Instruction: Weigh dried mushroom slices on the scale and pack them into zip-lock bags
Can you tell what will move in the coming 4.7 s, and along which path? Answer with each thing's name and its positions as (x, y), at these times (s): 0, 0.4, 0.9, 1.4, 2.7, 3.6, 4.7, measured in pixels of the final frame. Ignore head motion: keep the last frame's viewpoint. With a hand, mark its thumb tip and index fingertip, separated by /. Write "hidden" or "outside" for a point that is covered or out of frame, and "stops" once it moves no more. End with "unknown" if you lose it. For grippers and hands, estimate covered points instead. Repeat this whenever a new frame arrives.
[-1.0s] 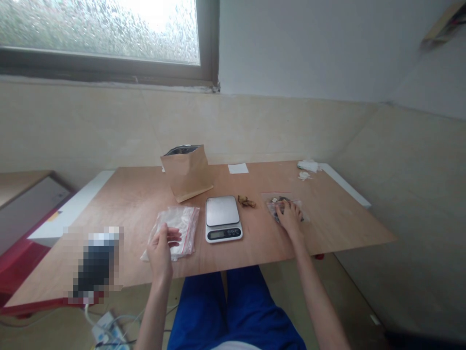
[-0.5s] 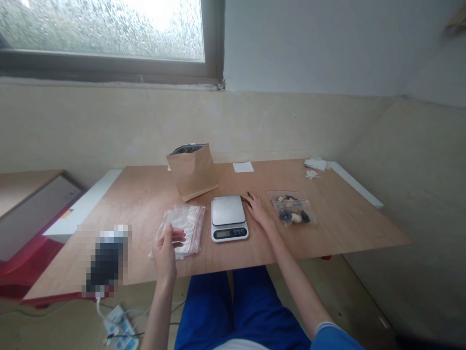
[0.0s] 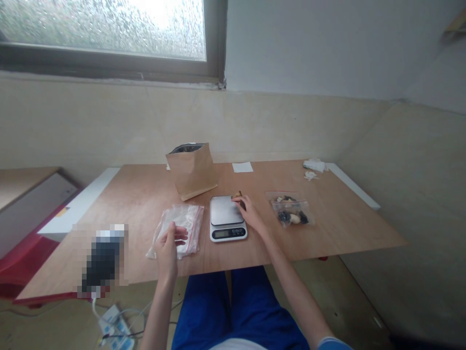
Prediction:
brown kraft paper pouch: (193, 171) (193, 171) (193, 172) (197, 181) (202, 197) stops
small bunch of dried mushroom slices: (237, 197) (226, 208) (229, 207) stops
left hand: (176, 223)/(184, 232) (159, 211)/(164, 209) (182, 151)/(181, 144) (185, 174)/(179, 173) (195, 208)/(197, 200) (197, 209)/(199, 201) (198, 207)/(201, 198)
right hand: (237, 203)/(232, 202) (228, 210)/(222, 199) (227, 196)/(227, 193) (244, 195)/(239, 195) (202, 212)/(197, 205) (202, 207)/(199, 195) (207, 212)/(204, 205)

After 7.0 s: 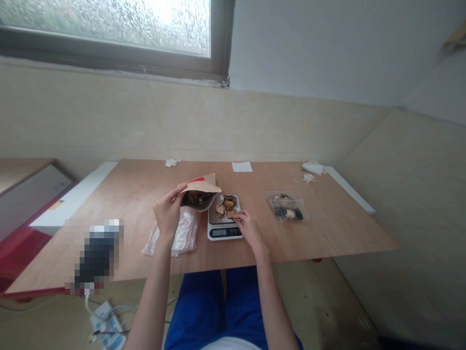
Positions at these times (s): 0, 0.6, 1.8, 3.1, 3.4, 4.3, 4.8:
flat tan dried mushroom slice: (232, 214) (233, 215) (233, 215) (233, 215) (233, 215) (235, 214) (246, 216)
left hand: (183, 192)/(184, 185) (187, 204)/(188, 195) (187, 210)/(188, 201) stops
right hand: (236, 217)/(230, 219) (201, 222)/(190, 216) (190, 211)/(186, 200) (196, 223)/(194, 220) (207, 220)/(204, 220) (242, 221)/(233, 215) (255, 220)/(254, 214)

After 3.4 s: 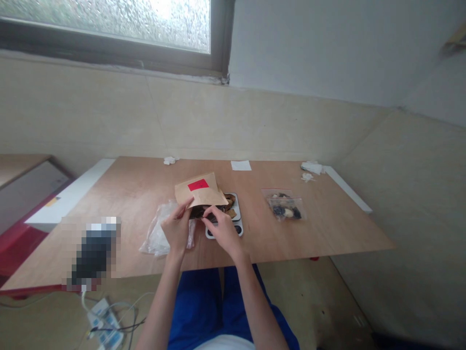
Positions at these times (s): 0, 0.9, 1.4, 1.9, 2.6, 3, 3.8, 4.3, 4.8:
brown kraft paper pouch: (200, 193) (200, 195) (201, 195) (200, 195) (200, 194) (194, 180) (193, 171) stops
flat tan dried mushroom slice: (232, 213) (233, 212) (245, 215) hidden hidden hidden (251, 212) stops
left hand: (190, 207)/(191, 199) (188, 207)/(188, 198) (188, 207)/(188, 198) (187, 207)/(188, 198) (186, 203)/(186, 195) (178, 173)/(174, 166) (173, 161)/(164, 159) (187, 201)/(176, 191) (188, 227)/(188, 219)
right hand: (205, 218)/(202, 218) (240, 219)/(231, 213) (254, 218)/(253, 212) (230, 213)/(226, 213) (246, 217)/(239, 207) (245, 216)/(240, 211) (253, 217)/(248, 211) stops

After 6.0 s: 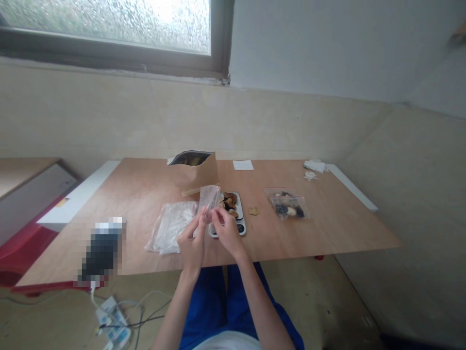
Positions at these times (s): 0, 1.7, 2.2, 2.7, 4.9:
clear zip-lock bag with red seal: (209, 202) hidden (204, 213) (205, 213) (209, 216)
handful of dried mushroom slices: hidden (213, 212) (204, 219) (203, 219) (207, 225)
right hand: (213, 211)/(210, 218) (220, 211)/(216, 205) (221, 211)/(216, 204) (225, 211)/(218, 207) (220, 207)/(220, 201)

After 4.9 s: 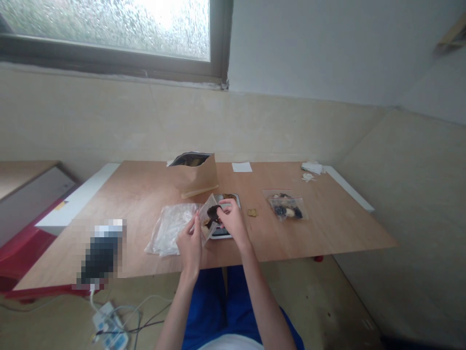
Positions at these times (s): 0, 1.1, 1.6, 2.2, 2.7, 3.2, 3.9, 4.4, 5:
clear zip-lock bag with red seal: (208, 218) (209, 217) (209, 217) (207, 223) (207, 221) (204, 207) (217, 225) (218, 225) (221, 223)
small bunch of dried mushroom slices: (229, 196) (227, 198) (230, 197) (206, 214) (207, 217) hidden hidden hidden hidden
right hand: (219, 208)/(219, 203) (229, 197)/(224, 191) (228, 199)/(228, 194) (210, 211)/(201, 213) (210, 208)/(204, 208) (202, 224)/(210, 200) (234, 208)/(229, 204) (242, 205)/(238, 209) (250, 204)/(243, 208)

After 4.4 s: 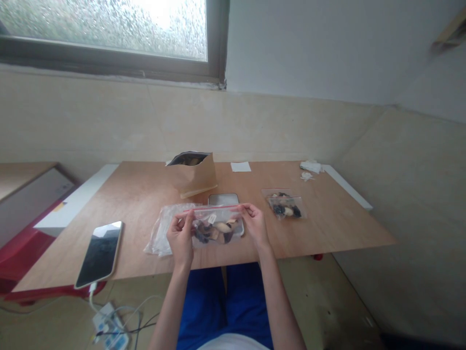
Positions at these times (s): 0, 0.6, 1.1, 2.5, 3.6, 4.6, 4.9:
left hand: (193, 212)/(192, 217) (191, 213)/(194, 215) (188, 211)/(193, 215) (203, 214)/(203, 216) (201, 213)/(203, 216) (200, 214)/(203, 217) (208, 215)/(208, 217)

